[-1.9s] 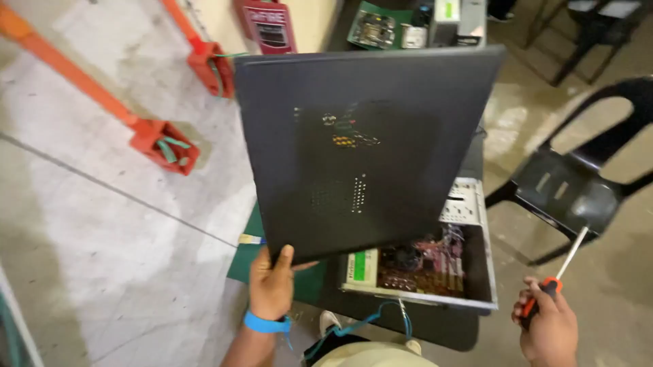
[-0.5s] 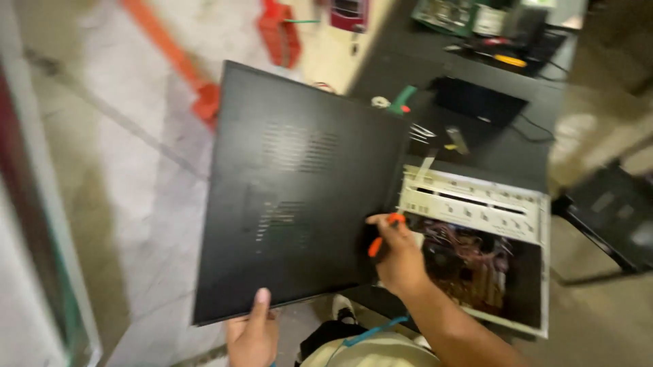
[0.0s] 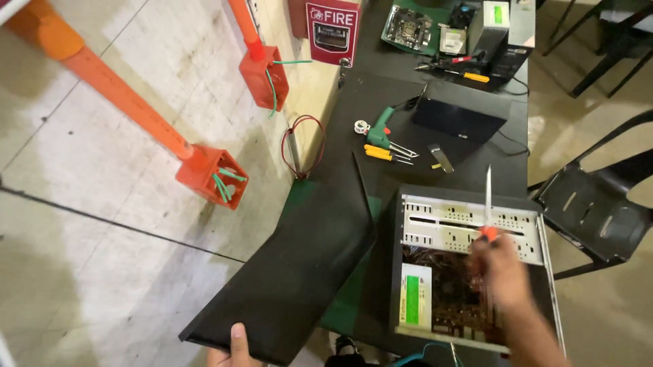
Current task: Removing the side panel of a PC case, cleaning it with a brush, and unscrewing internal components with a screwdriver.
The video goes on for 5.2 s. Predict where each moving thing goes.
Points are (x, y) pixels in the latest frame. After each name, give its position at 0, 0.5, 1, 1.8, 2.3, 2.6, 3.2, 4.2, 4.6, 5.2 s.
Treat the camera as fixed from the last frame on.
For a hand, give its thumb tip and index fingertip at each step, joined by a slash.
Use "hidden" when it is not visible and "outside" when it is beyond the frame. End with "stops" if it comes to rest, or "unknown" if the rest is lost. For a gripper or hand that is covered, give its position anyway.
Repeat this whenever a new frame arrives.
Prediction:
black PC side panel: (291, 270) (273, 294) (244, 365) outside (237, 318) (261, 287) (301, 280) (242, 262) (241, 249) (232, 250)
orange and black screwdriver: (488, 230) (460, 182) hidden hidden hidden hidden hidden hidden hidden hidden
blue and yellow paintbrush: (295, 261) (295, 261) (295, 261) (288, 266) (390, 240) (413, 286) outside (289, 313) (248, 279) (243, 267)
left hand: (236, 326)/(231, 307) (220, 344)/(200, 335) outside outside outside outside/(189, 349) outside/(218, 337) (179, 303)/(183, 295) (183, 307)/(179, 294) (165, 325)/(177, 302)
right hand: (481, 242)/(475, 242) (473, 190)/(465, 184) (445, 185)/(442, 188) (305, 270)/(304, 268) (410, 249)/(398, 238) (441, 326)/(426, 309) outside (306, 328)/(285, 316) (270, 296)/(254, 285) (259, 284)/(243, 271)

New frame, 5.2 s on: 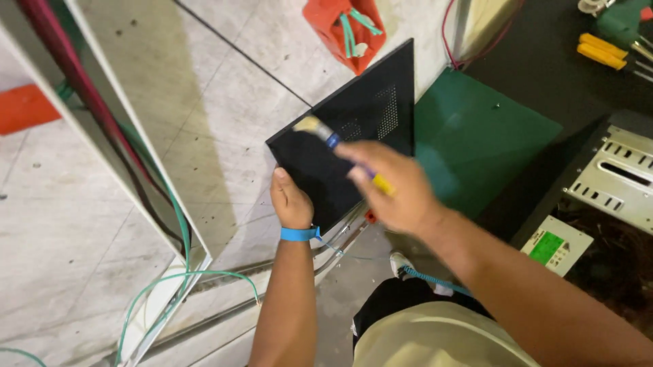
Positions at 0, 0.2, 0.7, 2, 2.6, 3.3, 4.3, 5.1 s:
black PC side panel: (347, 133) (352, 131) (337, 146) (349, 136) stops
blue and yellow paintbrush: (341, 149) (335, 163) (382, 117) (353, 184) (429, 95) (344, 233) (430, 112) (412, 167)
left hand: (278, 176)/(291, 162) (285, 163)/(292, 156) (285, 165)/(285, 161) (285, 165)/(287, 156) (285, 163)/(287, 158) (284, 167)/(274, 158) (286, 164)/(288, 157) (287, 167)/(288, 161)
right hand: (353, 173)/(341, 154) (351, 185)/(338, 165) (391, 140)/(384, 130) (374, 200)/(376, 206) (433, 118)/(431, 101) (356, 249)/(342, 237) (458, 111)/(442, 107) (413, 173)/(412, 169)

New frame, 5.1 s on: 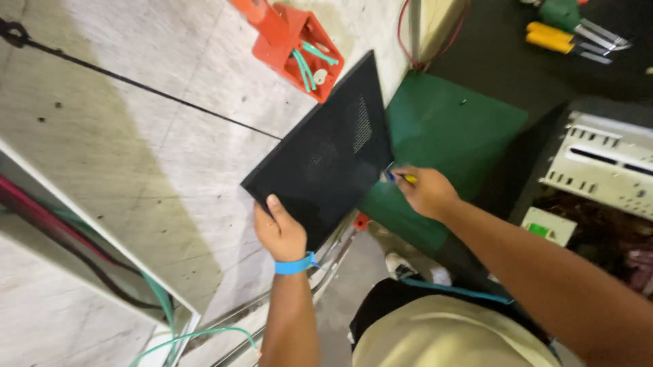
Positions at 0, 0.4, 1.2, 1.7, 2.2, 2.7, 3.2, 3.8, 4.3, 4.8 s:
black PC side panel: (324, 153) (328, 149) (323, 155) (329, 157) (322, 159) (338, 176) (363, 172) (593, 159) (602, 177) (604, 235)
blue and yellow paintbrush: (395, 176) (349, 181) (365, 126) (413, 92) (401, 155) (503, 267) outside outside outside outside
left hand: (269, 199)/(269, 192) (270, 195)/(270, 189) (268, 195)/(264, 186) (267, 195)/(265, 184) (266, 197)/(259, 191) (296, 215)/(293, 211) (271, 232)/(286, 258) (387, 197)/(400, 162) (343, 148)/(392, 153) (443, 197)/(471, 177)
right hand: (397, 182)/(395, 178) (370, 201)/(351, 185) (381, 144)/(373, 137) (414, 104)/(412, 89) (410, 158)/(402, 151) (530, 256)/(503, 261) outside outside outside outside

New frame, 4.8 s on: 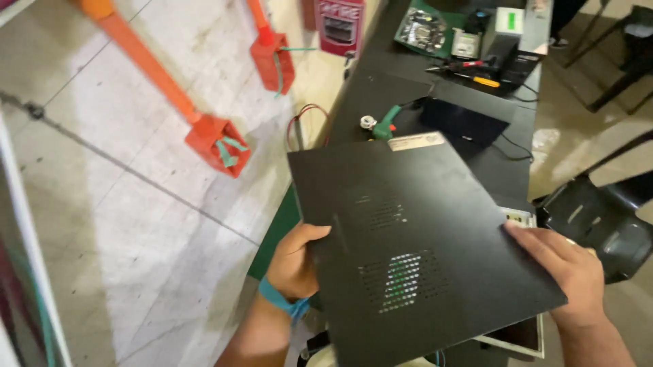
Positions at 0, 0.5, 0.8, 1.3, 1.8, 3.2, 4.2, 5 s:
black PC side panel: (418, 245) (361, 163) (388, 171) (381, 166) (411, 166) (266, 241) (241, 208) (395, 231)
blue and yellow paintbrush: (469, 264) (414, 249) (380, 239) (386, 255) (446, 235) (370, 185) (359, 284) (494, 269)
left hand: (328, 235)/(342, 219) (313, 212)/(321, 194) (326, 223)/(326, 201) (317, 216)/(323, 190) (328, 224)/(341, 201) (211, 317)/(194, 288) (188, 314)/(165, 278) (318, 300)/(337, 292)

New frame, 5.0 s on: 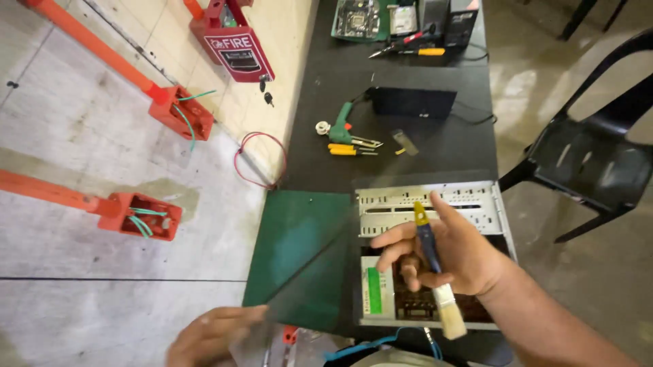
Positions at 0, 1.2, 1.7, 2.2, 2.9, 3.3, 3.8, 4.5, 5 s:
black PC side panel: (311, 260) (417, 71) (421, 83) (416, 100) stops
blue and yellow paintbrush: (434, 265) (445, 154) (424, 144) (432, 154) (309, 246) (288, 218) (288, 215) (285, 223) (285, 223)
open PC case: (434, 255) (434, 255) (434, 255) (434, 255) (434, 255) (434, 255) (434, 255) (436, 263) (438, 272)
left hand: (250, 350)/(275, 333) (285, 345)/(289, 346) unknown
right hand: (436, 198)/(391, 244) (448, 119)/(450, 126) (433, 115)/(430, 122) (445, 124)/(439, 128) (430, 269)/(418, 265) (497, 349)/(489, 351) (485, 366)/outside (542, 339)/(526, 320) (537, 301)/(503, 283)

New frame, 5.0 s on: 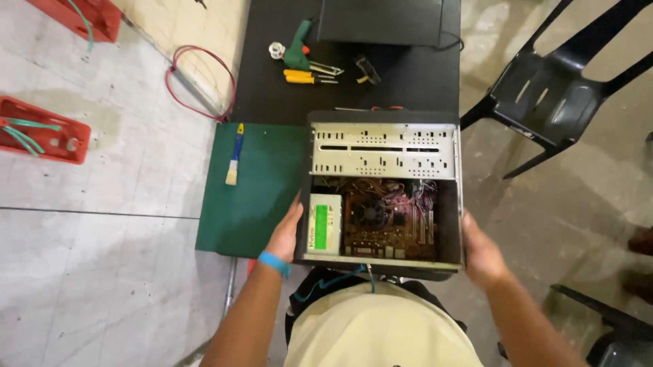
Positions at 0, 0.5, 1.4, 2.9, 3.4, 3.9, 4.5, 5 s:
open PC case: (382, 192) (381, 191) (379, 187) (379, 187) (380, 189) (401, 186) (380, 168) (383, 182)
left hand: (299, 203)/(299, 189) (297, 192)/(315, 199) (340, 249)/(335, 221) (304, 213)/(297, 192) (291, 229)/(284, 206) (291, 225)/(287, 202) (280, 208)/(293, 193) (286, 221)/(297, 214)
right hand: (469, 212)/(442, 200) (454, 212)/(440, 215) (392, 248)/(398, 238) (434, 226)/(438, 208) (463, 235)/(461, 220) (505, 243)/(493, 220) (475, 207)/(451, 203) (445, 251)/(448, 242)

